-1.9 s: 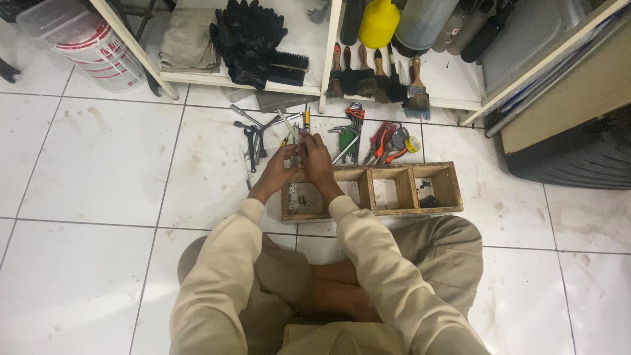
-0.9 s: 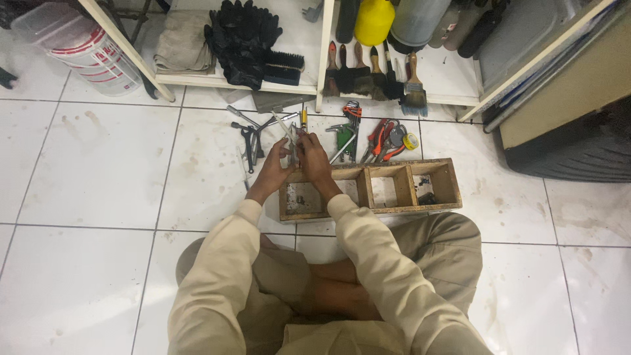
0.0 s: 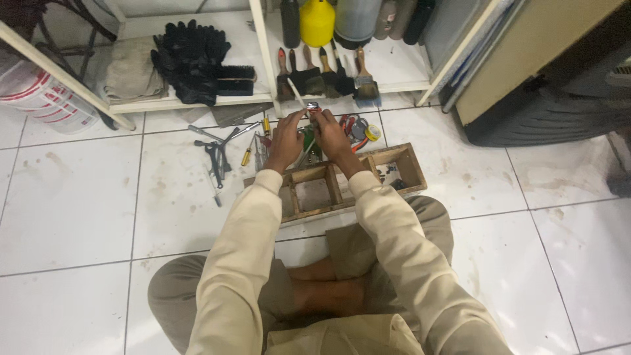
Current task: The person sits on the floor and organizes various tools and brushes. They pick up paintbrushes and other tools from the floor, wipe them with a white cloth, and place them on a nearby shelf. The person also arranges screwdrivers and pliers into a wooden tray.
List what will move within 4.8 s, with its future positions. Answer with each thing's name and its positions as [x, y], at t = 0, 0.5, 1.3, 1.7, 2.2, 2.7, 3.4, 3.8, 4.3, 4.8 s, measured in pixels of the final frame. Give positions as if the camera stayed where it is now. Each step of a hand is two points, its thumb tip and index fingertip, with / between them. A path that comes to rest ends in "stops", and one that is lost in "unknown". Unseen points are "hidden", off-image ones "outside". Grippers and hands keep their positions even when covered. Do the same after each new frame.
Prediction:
white toothbrush: [298, 96] [344, 69] [348, 62] stops
white toothbrush with dark bristles: [213, 189] [213, 189] [213, 189] [213, 189] [213, 189] [213, 189] [213, 189] [217, 184] [221, 177] [226, 170]
left hand: [300, 132]/[306, 108] [337, 106]/[343, 80] [348, 97]/[357, 78] [356, 99]/[357, 81] [344, 103]/[347, 82] [317, 109]/[315, 96] [265, 159]/[268, 156] [188, 178]/[189, 175] [208, 198]/[200, 194] [208, 175]/[207, 173]
right hand: [314, 127]/[311, 120] [352, 92]/[350, 83] [364, 63]/[365, 63] [363, 70]/[361, 67] [363, 75]/[363, 74] [324, 106]/[322, 104] [302, 145]/[302, 142] [297, 147]/[296, 145] [218, 178]/[213, 175] [219, 177]/[210, 166]

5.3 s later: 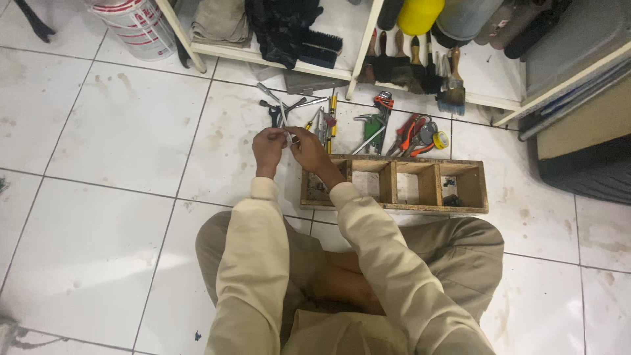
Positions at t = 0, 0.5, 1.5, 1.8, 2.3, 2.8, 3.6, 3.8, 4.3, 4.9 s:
white toothbrush with dark bristles: [286, 125] [299, 136] [360, 91] [416, 78] [452, 66] [451, 69] [457, 60] [452, 65] stops
left hand: [284, 135]/[284, 132] [296, 133]/[295, 130] [375, 106]/[386, 102] [426, 100]/[437, 101] [449, 95]/[457, 95] [437, 99]/[442, 98] [415, 106]/[417, 104] [410, 111]/[413, 109] [383, 140]/[383, 137] [369, 151]/[370, 150]
right hand: [294, 141]/[285, 127] [301, 137]/[300, 131] [383, 121]/[388, 110] [427, 115]/[432, 105] [475, 95]/[481, 86] [472, 79]/[480, 71] [461, 82]/[469, 69] [463, 88]/[468, 79] [448, 104]/[457, 94] [448, 111]/[457, 91]

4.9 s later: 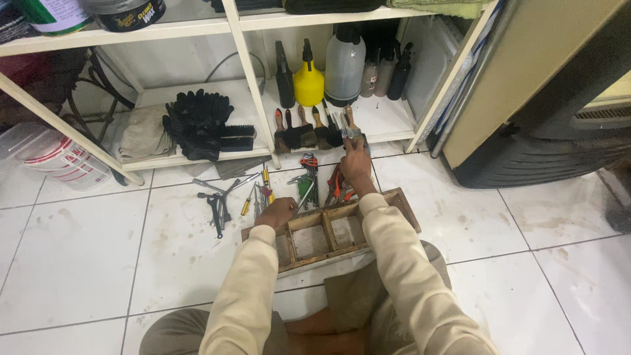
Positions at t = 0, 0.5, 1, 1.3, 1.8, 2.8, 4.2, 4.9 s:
left hand: [294, 211]/[296, 208] [281, 213]/[283, 211] [227, 238]/[230, 234] [210, 247]/[211, 241] [211, 240]/[208, 233] [234, 211]/[230, 206] [252, 228]/[253, 226] [224, 217]/[227, 215]
right hand: [345, 157]/[345, 140] [324, 178]/[322, 172] [259, 216]/[256, 214] [236, 219]/[234, 221] [241, 214]/[243, 214] [238, 208]/[231, 199] [257, 221]/[256, 218] [261, 225]/[258, 223]

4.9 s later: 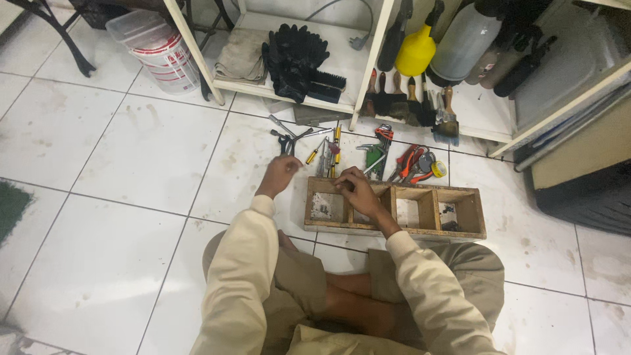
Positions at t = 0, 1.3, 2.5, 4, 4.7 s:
black wrench: [283, 147] [285, 139] [354, 178] [326, 203] [325, 203]
left hand: [299, 166]/[302, 165] [280, 144]/[281, 151] [321, 183]/[325, 180] [311, 179]/[316, 174] [311, 177]/[316, 175]
right hand: [337, 187]/[335, 184] [343, 177]/[339, 173] [357, 162]/[354, 170] [328, 191]/[323, 192] [320, 195]/[323, 193]

